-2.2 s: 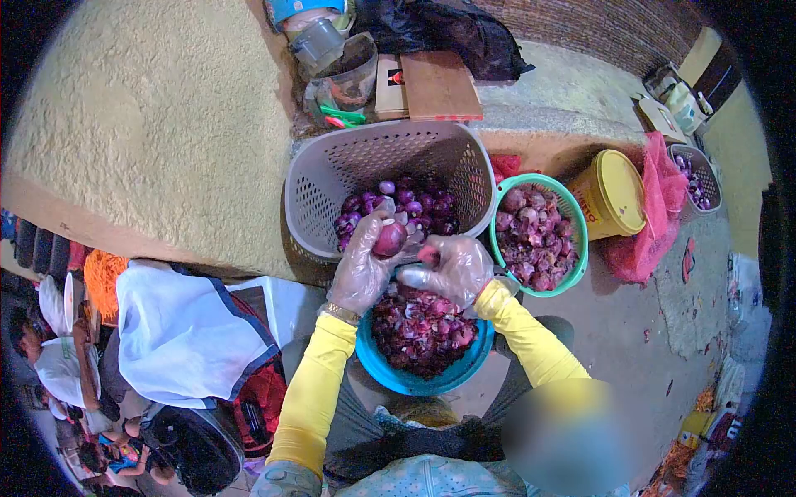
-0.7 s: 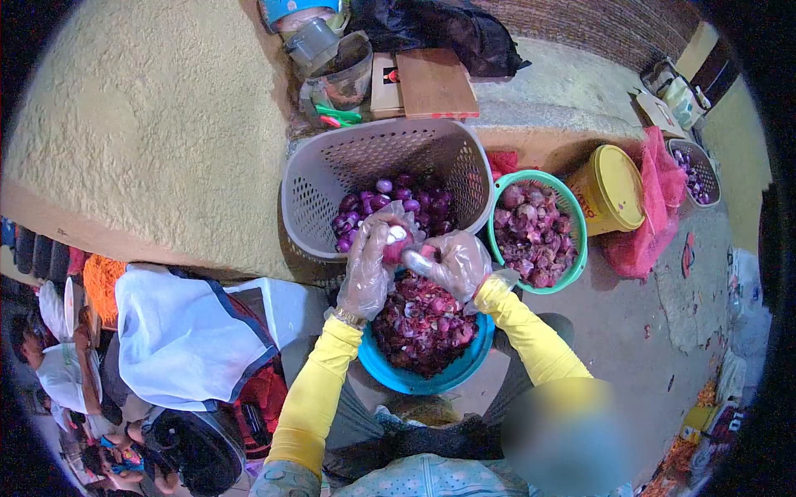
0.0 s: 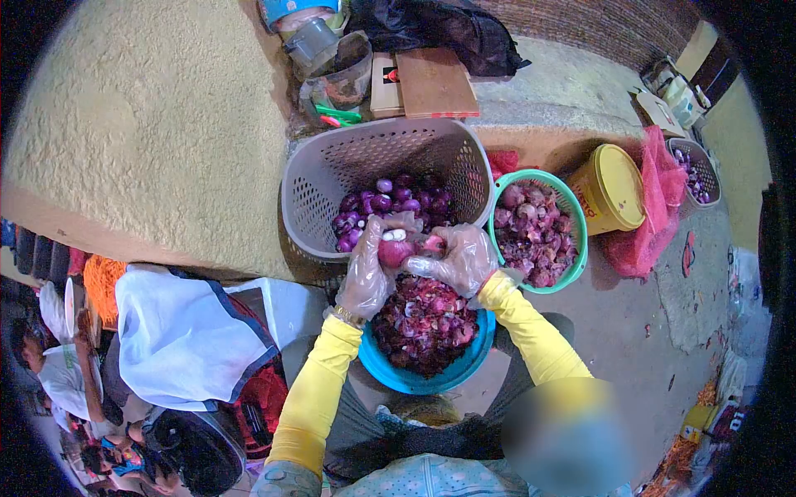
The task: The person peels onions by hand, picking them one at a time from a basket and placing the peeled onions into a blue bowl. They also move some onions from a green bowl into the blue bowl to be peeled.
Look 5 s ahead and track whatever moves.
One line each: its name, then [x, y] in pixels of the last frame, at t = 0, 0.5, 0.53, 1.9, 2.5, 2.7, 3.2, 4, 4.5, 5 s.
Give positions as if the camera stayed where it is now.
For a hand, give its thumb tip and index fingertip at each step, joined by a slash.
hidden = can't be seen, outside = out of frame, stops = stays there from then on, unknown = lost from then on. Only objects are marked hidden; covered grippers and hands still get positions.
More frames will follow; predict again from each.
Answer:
left hand: [371, 220]/[408, 220] [382, 226]/[410, 222] [383, 226]/[410, 222] [378, 225]/[405, 220] [382, 228]/[409, 223] [381, 226]/[407, 220] [361, 218]/[388, 212] [379, 228]/[398, 221] stops
right hand: [410, 267]/[431, 250] [409, 269]/[428, 249] [409, 269]/[428, 249] [404, 270]/[428, 251] [407, 261]/[430, 259] [408, 259]/[430, 262] [405, 304]/[426, 287] [402, 270]/[428, 257] [403, 262]/[429, 258] [405, 261]/[427, 264]

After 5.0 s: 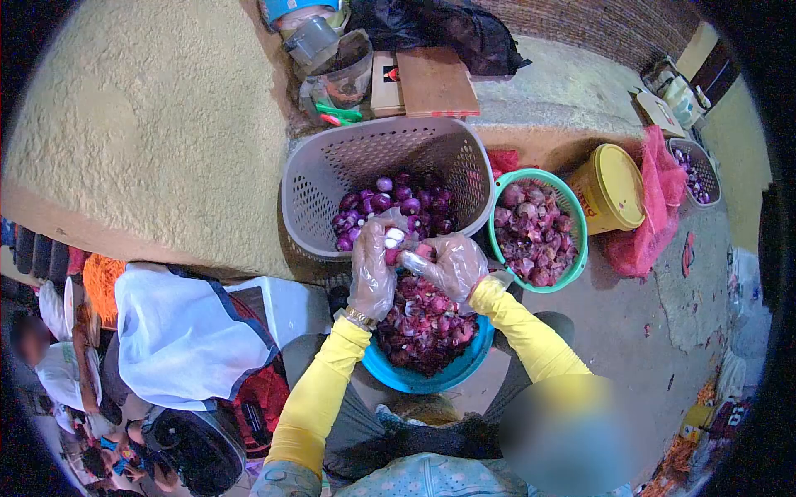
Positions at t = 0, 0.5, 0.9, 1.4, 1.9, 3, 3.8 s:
red onion: [396, 246] [394, 249] [395, 250] [392, 247] [384, 242] [385, 233] [376, 235]
small knife with pink handle: [420, 248] [423, 247] [422, 248] [422, 264] [423, 260] hidden [420, 277]
left hand: [372, 226]/[398, 224] [383, 228]/[395, 219] [378, 228]/[397, 221] [370, 219]/[393, 220] [356, 217]/[388, 215] [368, 216]/[387, 208] [361, 219]/[375, 212]
right hand: [406, 260]/[427, 263] [407, 257]/[428, 259] [406, 258]/[429, 263] [404, 281]/[427, 265] [408, 284]/[430, 262] [406, 308]/[426, 289] [411, 296]/[433, 279]

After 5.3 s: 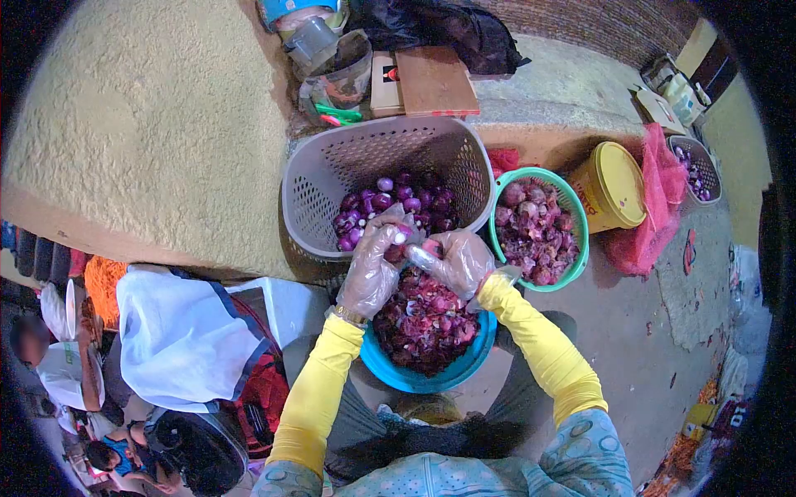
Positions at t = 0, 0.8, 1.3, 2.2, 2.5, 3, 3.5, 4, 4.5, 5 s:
red onion: [397, 244] [399, 245] [401, 243] [404, 242] [402, 244] [401, 248] [397, 241] [382, 230] [379, 231] [386, 243]
small knife with pink handle: [427, 245] [430, 240] [431, 241] [436, 241] [432, 237] [435, 247] [426, 271] [424, 280] [422, 289] [422, 270]
left hand: [389, 230]/[399, 214] [390, 229]/[401, 214] [392, 229]/[402, 215] [387, 230]/[399, 212] [393, 230]/[402, 212] [389, 233]/[400, 213] [384, 226]/[397, 211] [362, 218]/[377, 205] [362, 216]/[379, 210] [376, 226]/[385, 209]
right hand: [411, 254]/[430, 263] [412, 259]/[433, 249] [417, 248]/[436, 253] [417, 262]/[439, 248] [415, 256]/[437, 246] [418, 255]/[436, 256] [411, 287]/[430, 275] [413, 310]/[430, 287] [419, 319]/[437, 288] [409, 301]/[423, 273]

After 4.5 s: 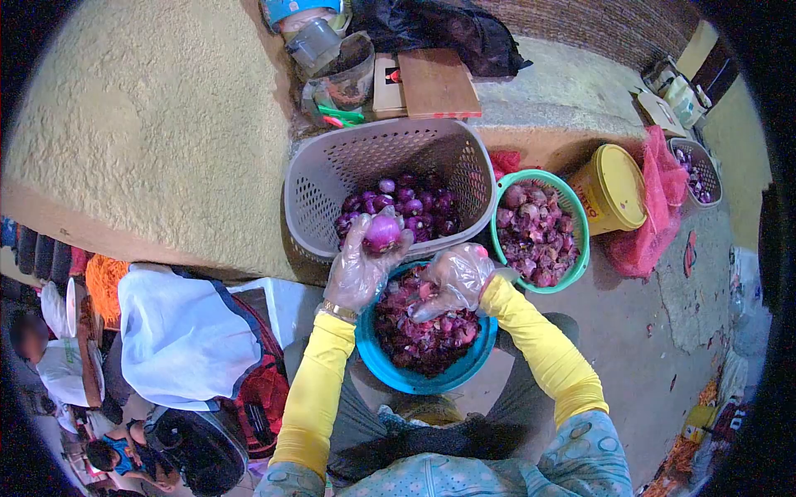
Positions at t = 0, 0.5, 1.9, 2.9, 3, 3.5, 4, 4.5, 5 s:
red onion: [382, 232] [388, 244] [404, 264] [391, 252] [391, 252] [400, 256] [401, 255] [406, 263] [407, 254]
small knife with pink handle: [424, 290] [424, 271] [427, 271] hidden hidden [427, 264] [427, 255] [431, 267] [432, 273]
left hand: [364, 217]/[382, 212] [379, 227]/[387, 210] [397, 236]/[410, 226] [377, 224]/[395, 218] [378, 225]/[394, 219] [388, 229]/[407, 224] [390, 229]/[411, 224] [398, 239]/[412, 230] [402, 242]/[414, 226]
right hand: [421, 319]/[439, 289] [411, 302]/[425, 274] [414, 287]/[433, 276] [417, 293]/[435, 277] [417, 299]/[437, 278] [413, 291]/[430, 266] [413, 278]/[434, 259] [419, 282]/[435, 273] [420, 290]/[436, 280]

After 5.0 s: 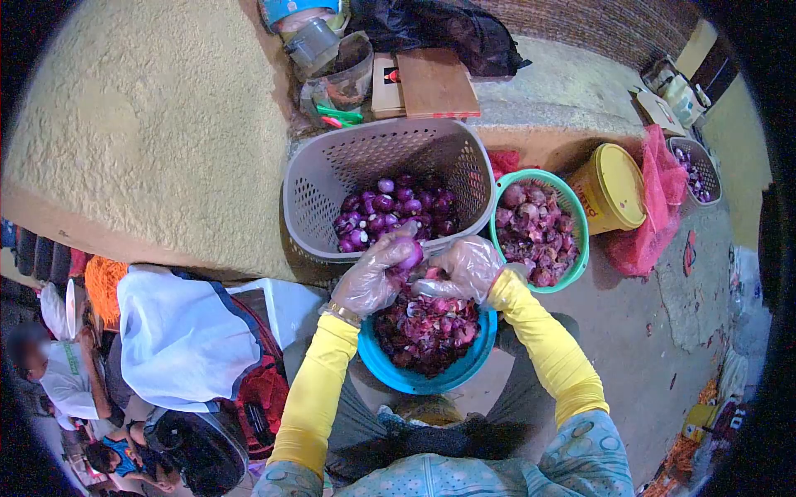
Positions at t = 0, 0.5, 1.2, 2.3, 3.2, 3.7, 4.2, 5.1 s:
red onion: [407, 255] [388, 244] [396, 245] [401, 252] [390, 248] [392, 251] [405, 261] [403, 264]
small knife with pink handle: [432, 273] [439, 268] [450, 261] [430, 248] [428, 280] [431, 282] [431, 251] [433, 261]
left hand: [401, 242]/[413, 227] [378, 226]/[392, 219] [380, 224]/[398, 223] [390, 229]/[414, 224] [379, 227]/[397, 224] [370, 220]/[403, 226] [404, 239]/[417, 244] [407, 242]/[420, 251]
right hand: [419, 291]/[435, 280] [416, 315]/[441, 290] [435, 279]/[441, 282] [417, 274]/[440, 255] [422, 301]/[438, 285] [424, 312]/[440, 282] [416, 281]/[437, 258] [418, 283]/[439, 271]

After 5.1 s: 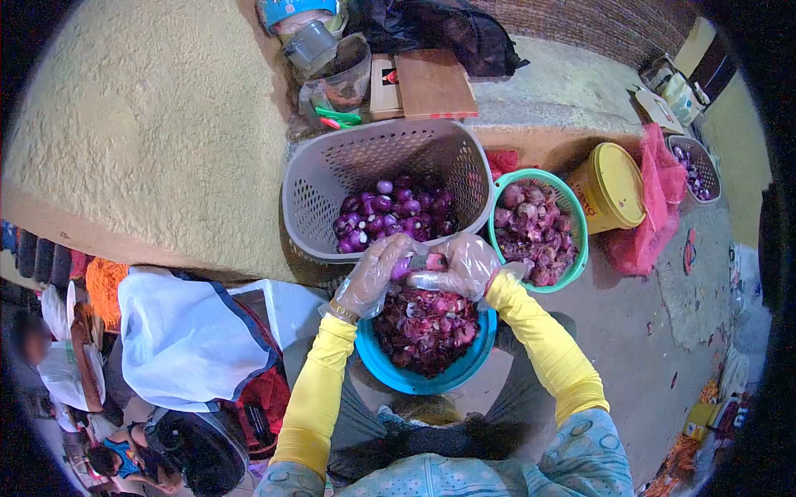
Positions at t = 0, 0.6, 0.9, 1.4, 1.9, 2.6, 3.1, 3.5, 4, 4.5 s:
red onion: [400, 265] [401, 263] [401, 265] [401, 266] [402, 263] [397, 255] [392, 255] [398, 256] [377, 246] [375, 237]
small knife with pink handle: [430, 261] [429, 260] [427, 258] [428, 260] [428, 258] [426, 252] [424, 264] [424, 251] [422, 289] [420, 299]
left hand: [405, 243]/[418, 251] [396, 242]/[405, 248] [401, 251]/[411, 230] [396, 246]/[403, 252] [394, 245]/[403, 248] [384, 227]/[409, 232] [368, 224]/[399, 240] [380, 226]/[407, 240] [350, 219]/[388, 222] [356, 218]/[381, 213]
right hand: [416, 283]/[437, 271] [415, 283]/[438, 272] [413, 283]/[436, 268] [412, 281]/[440, 271] [413, 278]/[440, 271] [412, 267]/[433, 270] [410, 284]/[433, 271] [408, 278]/[431, 256] [414, 311]/[431, 292] [418, 320]/[432, 296]

